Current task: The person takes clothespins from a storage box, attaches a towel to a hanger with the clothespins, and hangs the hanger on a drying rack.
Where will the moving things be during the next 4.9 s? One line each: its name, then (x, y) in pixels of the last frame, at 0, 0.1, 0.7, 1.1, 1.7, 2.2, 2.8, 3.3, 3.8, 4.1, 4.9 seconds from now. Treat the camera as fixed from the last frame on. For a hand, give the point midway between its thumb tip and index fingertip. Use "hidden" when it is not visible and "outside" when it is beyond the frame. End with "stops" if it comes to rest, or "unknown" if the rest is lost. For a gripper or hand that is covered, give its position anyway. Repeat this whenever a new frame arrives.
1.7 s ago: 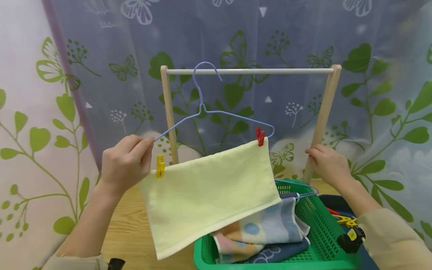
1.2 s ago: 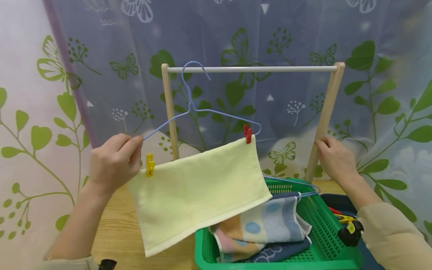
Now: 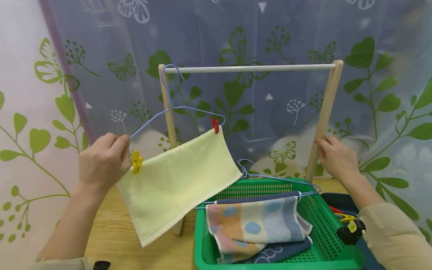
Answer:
blue hanger with pinned yellow towel: (178, 176) (177, 176) (172, 166) (173, 161) (173, 170) (176, 170) (168, 164) stops
left hand: (131, 140) (132, 141) (128, 136) (128, 133) (132, 139) (140, 140) (195, 176) (204, 188) (207, 192) (205, 194) (207, 191)
right hand: (312, 145) (312, 145) (312, 145) (312, 145) (312, 145) (312, 145) (313, 149) (310, 171) (313, 198) (315, 205) (315, 208)

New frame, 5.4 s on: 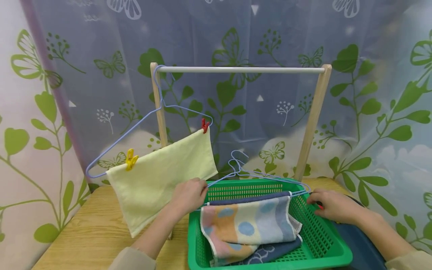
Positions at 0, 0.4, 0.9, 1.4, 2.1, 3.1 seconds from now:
blue hanger with polka-dot towel: (248, 216) (247, 214) (248, 213) (250, 211) (244, 194) (244, 187)
left hand: (207, 188) (209, 178) (207, 176) (208, 178) (198, 159) (196, 150)
right hand: (304, 207) (305, 208) (305, 208) (307, 209) (307, 209) (320, 205)

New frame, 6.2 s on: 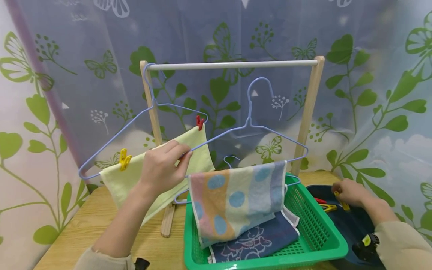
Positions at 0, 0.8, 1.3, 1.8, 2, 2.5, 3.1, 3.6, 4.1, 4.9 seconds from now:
yellow clothespin: (341, 201) (340, 187) (340, 183) (329, 172) (323, 171) (307, 164) (290, 162) (288, 163) (288, 163) (292, 167)
right hand: (328, 191) (328, 181) (330, 176) (323, 170) (318, 168) (307, 166) (295, 162) (292, 164) (288, 164) (294, 166)

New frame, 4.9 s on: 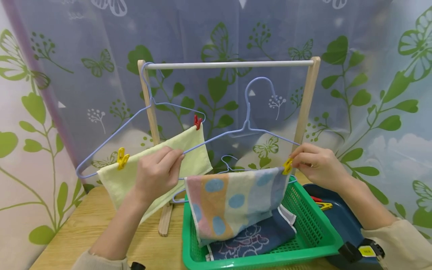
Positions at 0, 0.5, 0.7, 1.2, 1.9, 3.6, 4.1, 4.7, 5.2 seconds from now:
yellow clothespin: (288, 166) (288, 166) (287, 166) (282, 159) (281, 158) (279, 162) (279, 164) stops
right hand: (291, 164) (290, 165) (286, 164) (291, 163) (316, 173) unknown

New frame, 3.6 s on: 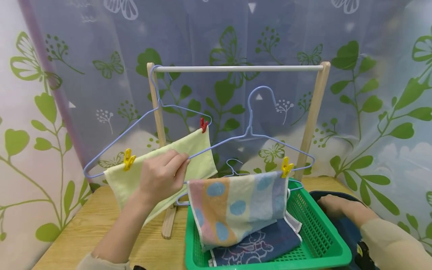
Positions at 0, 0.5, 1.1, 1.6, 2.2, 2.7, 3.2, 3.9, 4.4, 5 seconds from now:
light blue clothespin: hidden hidden hidden hidden (326, 203) (330, 201) (334, 190) (329, 184) (319, 178) (307, 178)

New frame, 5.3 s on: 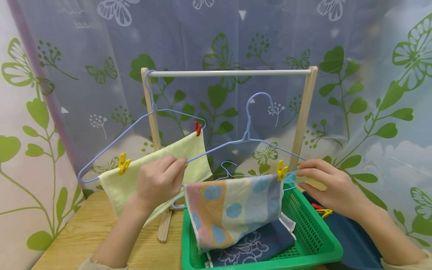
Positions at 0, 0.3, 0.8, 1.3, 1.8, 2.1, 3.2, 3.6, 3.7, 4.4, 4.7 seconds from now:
blue hanger with polka-dot towel: (234, 200) (235, 201) (234, 202) (234, 203) (234, 208) (233, 210) (234, 216) (234, 216) (233, 215) (229, 195) (227, 191)
yellow clothespin: (281, 171) (281, 165) (282, 165) (283, 171) (282, 171) (282, 172) (285, 172) (283, 170) (284, 170) (273, 156) (269, 152)
light blue clothespin: (290, 178) (275, 183) (237, 181) (217, 179) (208, 183) (203, 184) (194, 186) (194, 185) (194, 185) (193, 175) (190, 173)
left hand: (187, 162) (187, 161) (186, 161) (186, 161) (186, 161) (186, 162) (187, 163) (186, 163) (185, 162) (179, 157) (176, 155)
right hand: (294, 181) (278, 183) (239, 179) (221, 179) (213, 179) (210, 180) (202, 187) (201, 185) (200, 185) (237, 177) (255, 175)

